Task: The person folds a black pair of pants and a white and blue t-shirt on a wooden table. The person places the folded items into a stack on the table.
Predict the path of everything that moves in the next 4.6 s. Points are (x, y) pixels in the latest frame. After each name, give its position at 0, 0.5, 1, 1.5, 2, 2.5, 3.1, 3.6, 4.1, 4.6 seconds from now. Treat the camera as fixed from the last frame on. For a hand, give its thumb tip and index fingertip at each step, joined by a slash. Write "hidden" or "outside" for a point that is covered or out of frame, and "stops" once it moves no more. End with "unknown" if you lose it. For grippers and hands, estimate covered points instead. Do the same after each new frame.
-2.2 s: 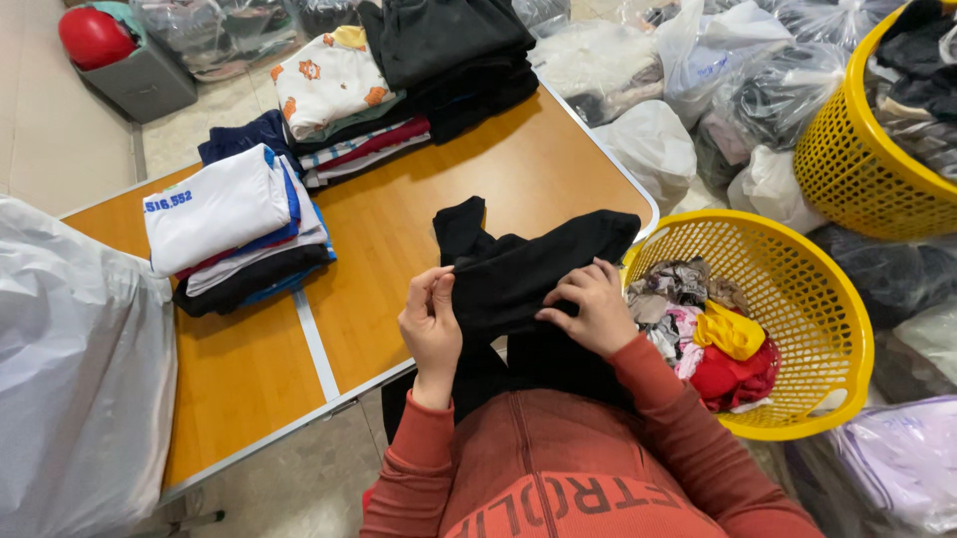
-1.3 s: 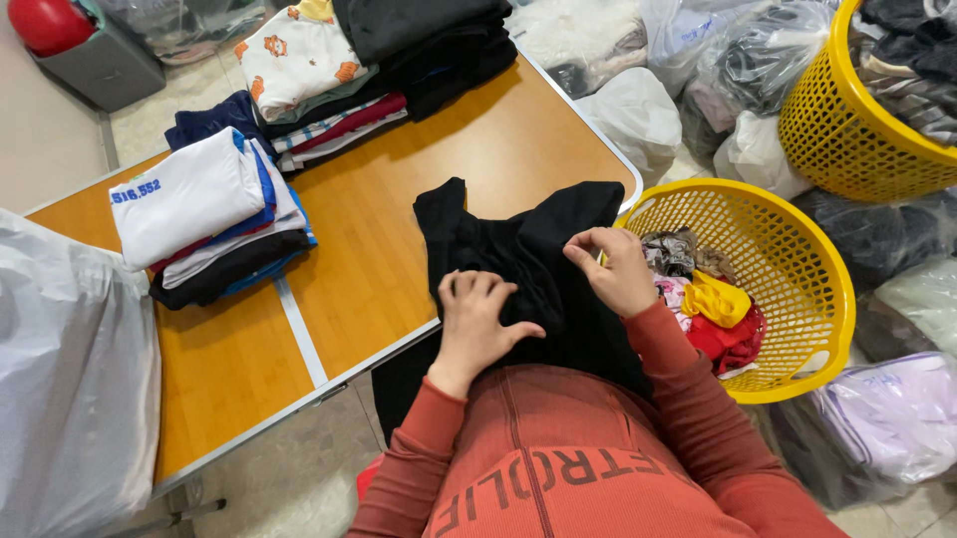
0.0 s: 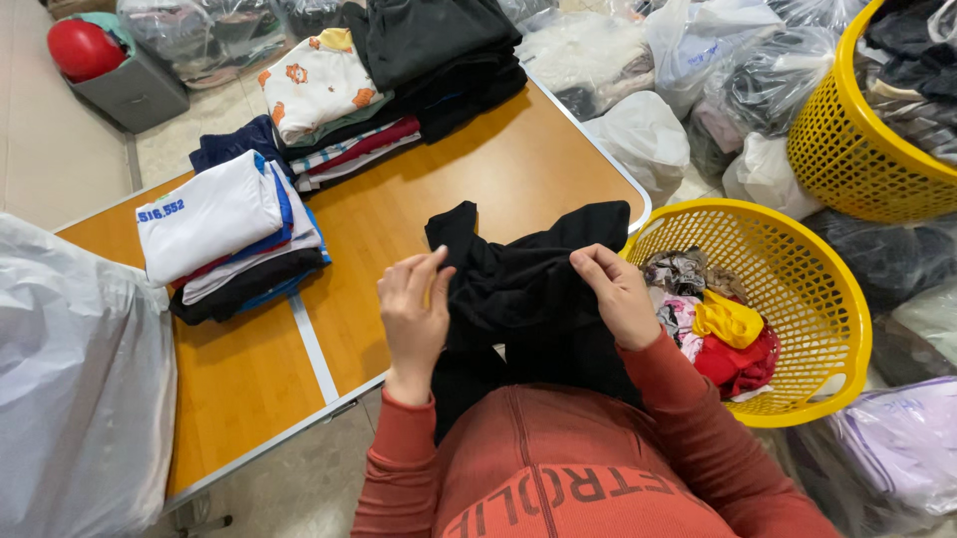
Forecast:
black garment: (520, 281) (534, 289) (532, 292) (536, 289) (537, 290) (537, 293) (545, 300) (534, 288) (529, 291) (527, 299)
left hand: (453, 269)/(444, 253) (501, 289)/(494, 290) (511, 294)/(508, 299) (514, 303)/(506, 294) (520, 302)/(512, 301) (513, 313)/(505, 310) (528, 330)/(519, 328) (544, 318)/(536, 313) (509, 300)/(507, 307) (491, 294)/(494, 302)
right hand: (580, 259)/(573, 269) (586, 255)/(587, 261) (549, 289)/(552, 284) (580, 263)/(574, 269) (580, 269)/(586, 238) (564, 278)/(566, 272) (571, 284)/(565, 280) (558, 295)/(562, 299) (543, 317)/(552, 311) (555, 336)/(562, 280)

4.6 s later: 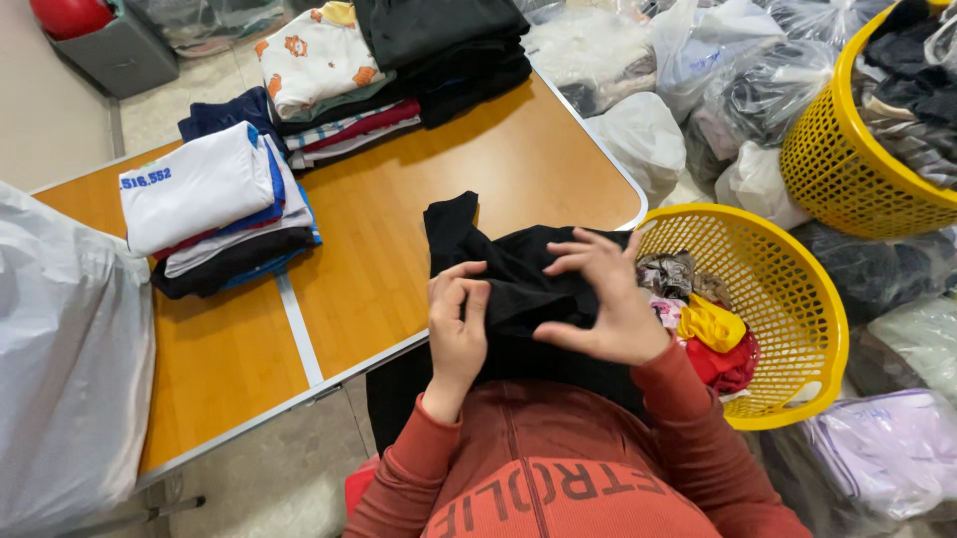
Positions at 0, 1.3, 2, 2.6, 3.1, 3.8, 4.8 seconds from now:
black garment: (520, 291) (518, 98) (474, 227) (471, 227) (470, 230) (470, 235) (456, 199)
left hand: (484, 284)/(486, 293) (341, 108)/(337, 112) (309, 301)/(300, 289) (299, 309)/(292, 305) (301, 309)/(293, 312) (254, 311)/(242, 305) (172, 241)/(160, 233)
right hand: (546, 330)/(556, 274) (707, 82)/(700, 69) (643, 258)/(638, 248) (661, 260)/(636, 260) (627, 281)/(624, 274) (673, 240)/(654, 241) (729, 125)/(732, 116)

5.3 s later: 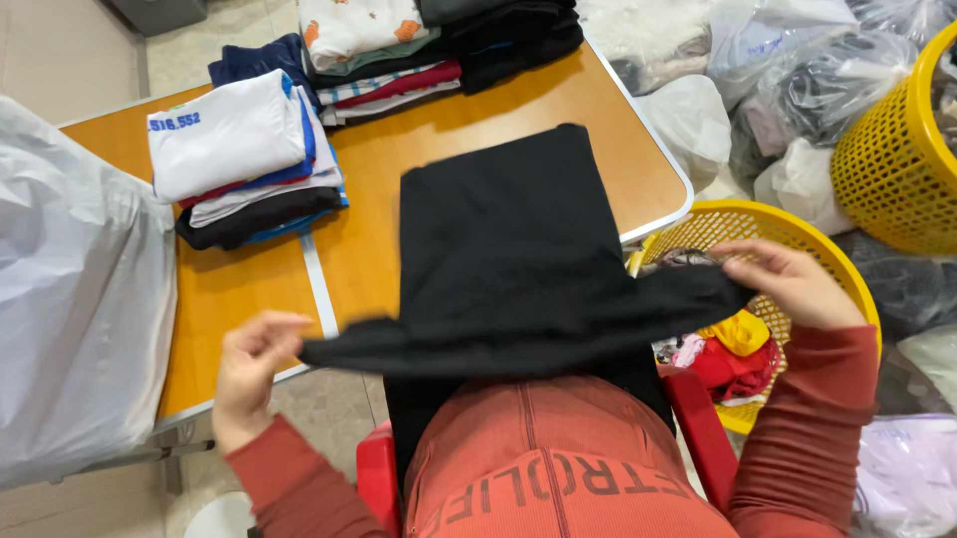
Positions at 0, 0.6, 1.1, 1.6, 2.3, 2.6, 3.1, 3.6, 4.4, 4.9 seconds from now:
black garment: (511, 269) (517, 280) (515, 279) (522, 288) (518, 289) (517, 288) (512, 295) (499, 305) (511, 305) (521, 312)
left hand: (296, 326)/(300, 316) (509, 261)/(495, 224) (449, 216)/(427, 197) (507, 265)/(508, 259) (472, 263)/(475, 249) (491, 268)/(494, 251) (421, 277)/(421, 283) (395, 276)/(380, 283) (401, 295)/(389, 276) (402, 302)/(389, 298)
right hand: (735, 265)/(717, 252) (520, 258)/(525, 215) (528, 264)/(532, 224) (532, 263)/(544, 221) (531, 276)/(533, 271) (520, 290)/(519, 279) (538, 275)/(525, 263) (551, 223)/(549, 210) (610, 215)/(614, 203) (634, 248)/(629, 223)

